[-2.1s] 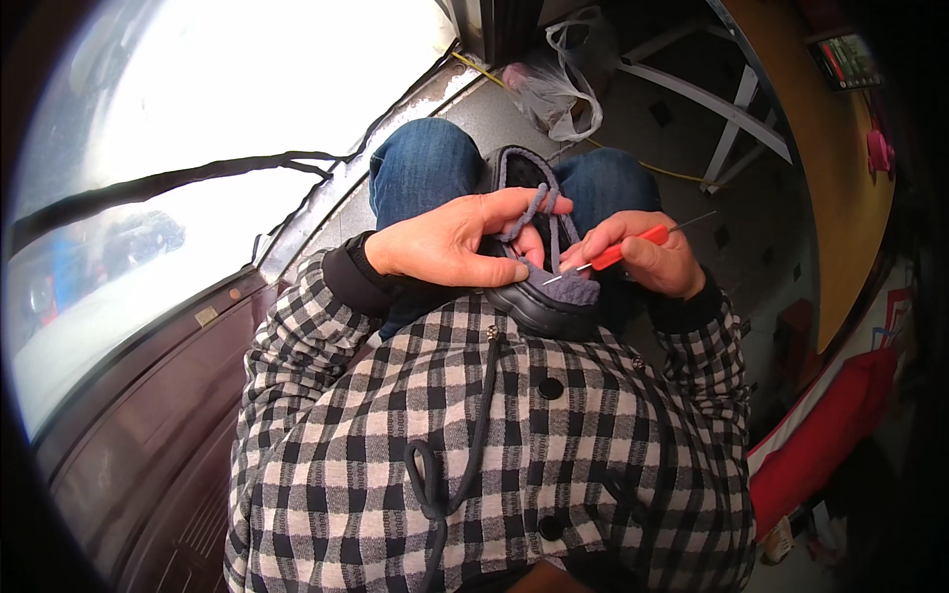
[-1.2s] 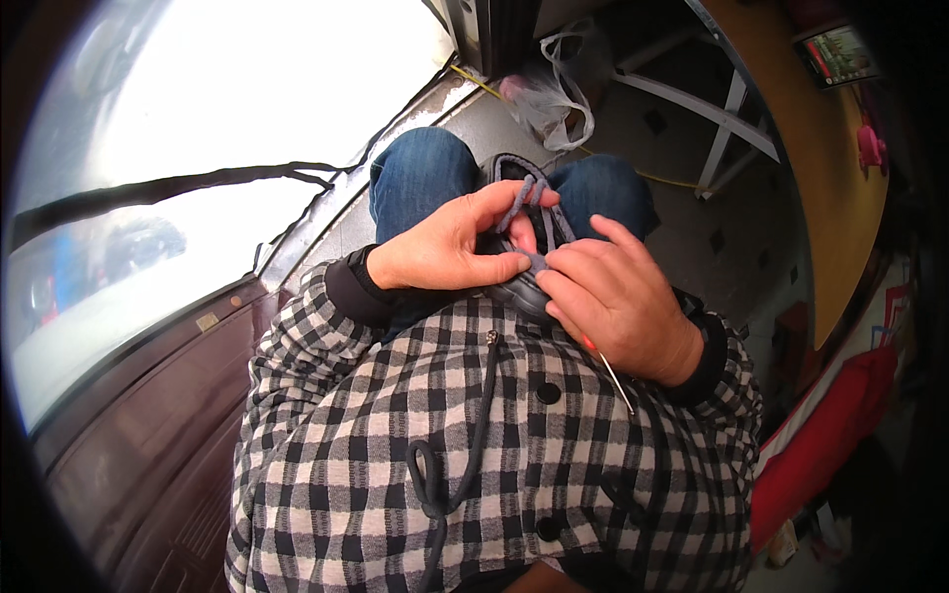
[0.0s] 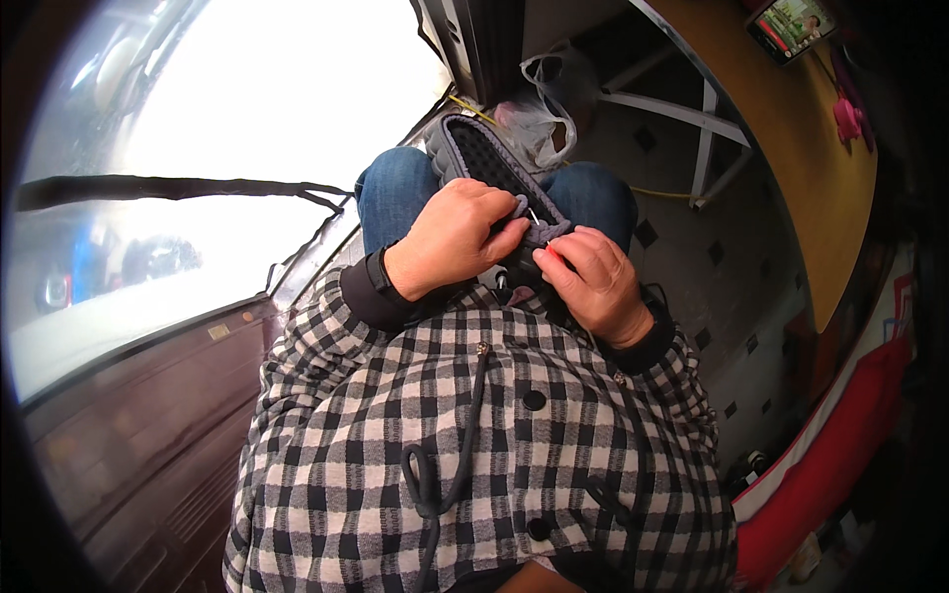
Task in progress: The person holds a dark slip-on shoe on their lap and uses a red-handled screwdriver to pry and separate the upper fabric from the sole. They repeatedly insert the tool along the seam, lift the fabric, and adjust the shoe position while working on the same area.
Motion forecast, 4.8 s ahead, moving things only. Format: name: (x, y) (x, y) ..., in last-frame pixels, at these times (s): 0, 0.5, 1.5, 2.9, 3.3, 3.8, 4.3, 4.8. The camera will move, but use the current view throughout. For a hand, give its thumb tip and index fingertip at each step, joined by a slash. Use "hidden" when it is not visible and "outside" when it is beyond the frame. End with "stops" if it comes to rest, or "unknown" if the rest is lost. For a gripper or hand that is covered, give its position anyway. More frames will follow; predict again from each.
dark slip-on shoe: (504, 193) (519, 216) (528, 235) (515, 225) stops
red-handled screwdriver-like tool: (555, 261) (610, 249) (605, 234) (590, 242) (598, 239) (583, 239) (584, 230) (587, 227)
gray yarn strand: (520, 208) (523, 225) (517, 233) (504, 215) (502, 213) (496, 202) (482, 189) (503, 211)
left hand: (519, 226)/(503, 219) (524, 265)/(521, 236) (511, 283)/(523, 250) (504, 257)/(523, 222) (504, 250)/(522, 227) (493, 190)/(490, 210) (464, 155)/(477, 181) (500, 195)/(502, 218)
right hand: (551, 273)/(542, 252) (584, 258)/(576, 248) (600, 229)/(577, 236) (576, 244)/(560, 245) (588, 235)/(570, 241) (576, 236)/(555, 239) (577, 230)/(556, 235) (577, 226)/(559, 237)

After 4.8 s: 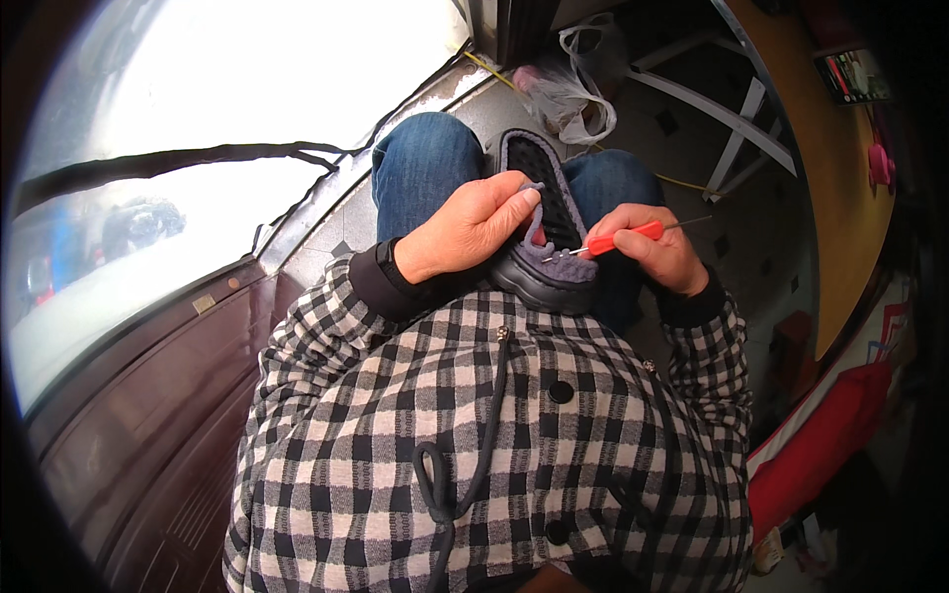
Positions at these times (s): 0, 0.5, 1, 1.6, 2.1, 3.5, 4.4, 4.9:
dark slip-on shoe: (543, 224) (543, 226) (544, 227) (545, 228) (544, 222) (561, 208) (552, 233) (559, 241)
red-handled screwdriver-like tool: (624, 239) (623, 238) (623, 234) (616, 239) (584, 288) (615, 269) hidden hidden
gray yarn strand: (535, 212) (536, 212) (536, 214) (538, 216) (540, 213) (531, 212) (562, 191) (568, 203)
left hand: (535, 195)/(532, 218) (535, 191)/(525, 221) (535, 194)/(531, 221) (539, 196)/(531, 225) (544, 195)/(530, 221) (527, 178)/(531, 205) (555, 209)/(547, 202) (568, 213)/(548, 211)
right hand: (614, 237)/(593, 245) (613, 243)/(597, 251) (610, 241)/(597, 249) (599, 244)/(596, 252) (561, 281)/(581, 278) (589, 262)/(591, 252) (585, 280)/(590, 252) (605, 282)/(595, 263)

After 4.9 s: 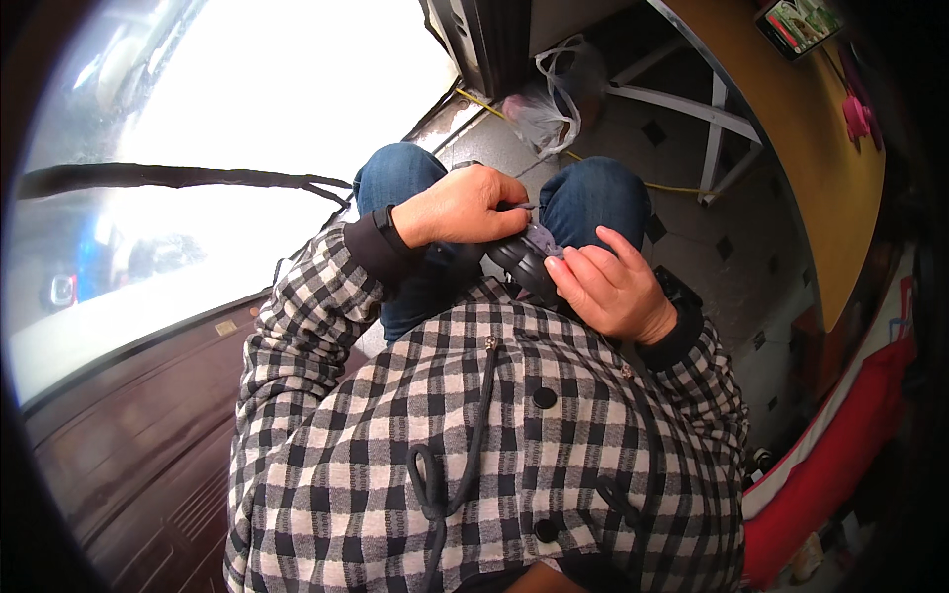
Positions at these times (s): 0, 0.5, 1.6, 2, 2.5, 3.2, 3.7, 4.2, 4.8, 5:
dark slip-on shoe: (519, 245) (530, 228) (533, 237) (530, 237) (527, 228) (534, 230) (529, 228) (554, 242) (595, 252) (597, 253)
red-handled screwdriver-like tool: hidden (588, 314) (616, 225) (625, 236) (611, 281) (608, 274) (597, 262) (618, 251) (668, 270) (668, 269)
gray yarn strand: (525, 208) (524, 227) (525, 248) (519, 248) (518, 235) (527, 207) (505, 193) (515, 194) (573, 207) (568, 233)
left hand: (525, 217)/(507, 219) (522, 239)/(500, 243) (523, 288)/(521, 257) (518, 286)/(515, 257) (518, 267)/(512, 249) (523, 195)/(532, 211) (511, 184)/(516, 222) (483, 185)/(522, 197) (552, 217)/(560, 191) (553, 226)/(541, 235)
right hand: (570, 280)/(556, 261) (565, 284)/(560, 259) (592, 218)/(588, 244) (605, 220)/(595, 246) (586, 296)/(574, 272) (590, 275)/(574, 256) (584, 260)/(574, 239) (603, 253)/(586, 224) (672, 278)/(628, 258) (666, 279)/(629, 257)

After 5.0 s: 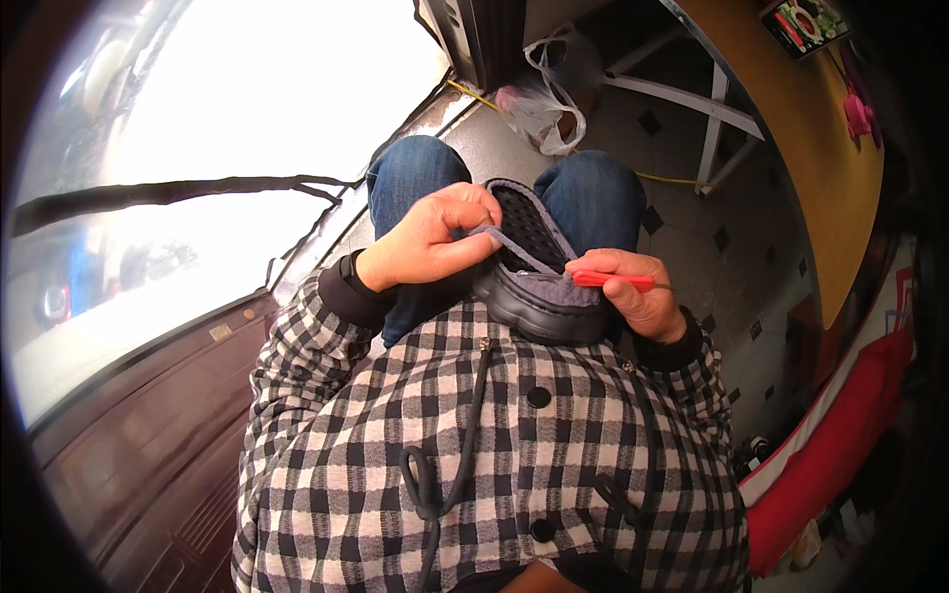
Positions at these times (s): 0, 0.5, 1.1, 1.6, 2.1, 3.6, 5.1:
dark slip-on shoe: (535, 264) (532, 259) (527, 272) (522, 275) (515, 275) (513, 254) (512, 264)
gray yarn strand: (507, 243) (538, 247) (537, 257) (534, 261) (529, 265) (508, 225) (494, 236)
left hand: (491, 237)/(479, 246) (508, 237)/(506, 264) (524, 232)/(511, 270) (521, 235)/(508, 275) (518, 240)/(505, 279) (510, 233)/(506, 248) (497, 242)/(486, 257)
right hand: (608, 291)/(572, 267) (573, 310)/(574, 267) (605, 276)/(574, 269) (607, 272)/(585, 271) (589, 291)/(571, 287) (568, 286)/(567, 270) (582, 286)/(573, 281)

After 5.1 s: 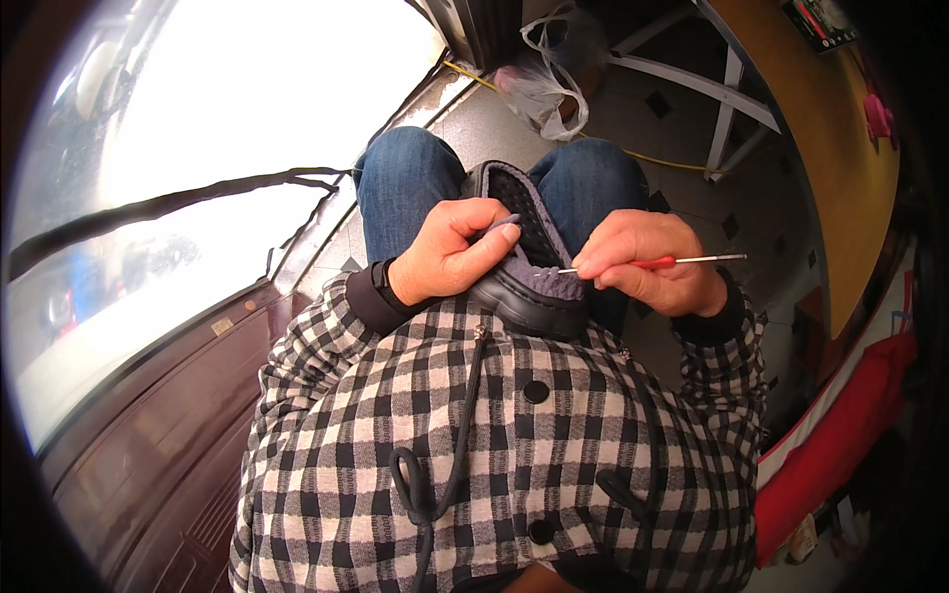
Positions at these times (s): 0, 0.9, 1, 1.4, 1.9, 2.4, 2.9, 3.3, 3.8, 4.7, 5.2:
dark slip-on shoe: (528, 254) (524, 250) (526, 247) (526, 242) (516, 240) (513, 238) (514, 254) (512, 264) (515, 276) (508, 274) (518, 256)
red-handled screwdriver-like tool: (641, 264) (613, 257) (618, 263) (597, 265) (585, 279) (568, 275) (593, 291) (597, 302) (604, 317) (584, 298) (587, 290)
gray yarn strand: (509, 224) (512, 224) (513, 220) (513, 214) (498, 203) (515, 215) (524, 228) (539, 242) (556, 265) (516, 247) (525, 216)
left hand: (512, 231)/(501, 246) (516, 235)/(505, 246) (514, 227)/(505, 241) (519, 227)/(508, 240) (515, 221)/(503, 224) (507, 233)/(532, 214) (519, 284)/(546, 230) (530, 305)/(558, 249) (544, 310)/(571, 280) (508, 287)/(539, 255) (518, 262)/(547, 209)
right hand: (603, 278)/(593, 272) (598, 260)/(577, 263) (595, 270)/(578, 260) (573, 289)/(573, 265) (562, 273)/(562, 253) (553, 291)/(553, 251) (576, 317)/(573, 270) (585, 328)/(583, 285) (604, 339)/(599, 308) (575, 313)/(553, 296) (561, 282)/(560, 267)

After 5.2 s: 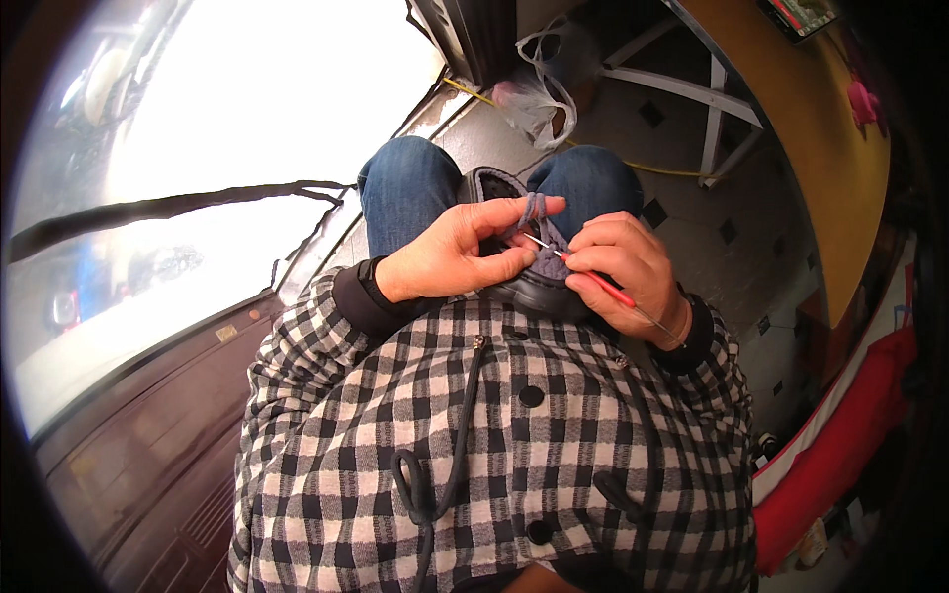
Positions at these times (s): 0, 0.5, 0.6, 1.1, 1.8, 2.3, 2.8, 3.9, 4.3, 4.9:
dark slip-on shoe: (526, 251) (534, 211) (533, 211) (532, 232) (531, 243) (529, 243) (526, 220) stops
red-handled screwdriver-like tool: (601, 283) (587, 219) (584, 216) (606, 237) (623, 224) (630, 232) (615, 312) (587, 278) (585, 263) (655, 253)
gray yarn strand: (534, 209) (533, 181) (532, 181) (530, 226) (537, 241) (533, 243) (519, 192) (527, 189) (526, 198) (523, 207)
left hand: (528, 256)/(556, 201) (534, 194)/(545, 201) (529, 191)/(536, 203) (529, 215)/(518, 236) (532, 224)/(525, 256) (529, 226)/(523, 258) (528, 204)/(525, 225) (537, 209)/(515, 207) (533, 215)/(514, 214) (530, 224)/(520, 223)
right hand: (572, 276)/(572, 258) (581, 235)/(576, 215) (580, 238)/(575, 220) (598, 238)/(577, 241) (602, 229)/(603, 247) (594, 257)/(586, 266) (581, 289)/(576, 276) (576, 291)/(571, 280) (583, 284)/(576, 267) (614, 269)/(605, 257)

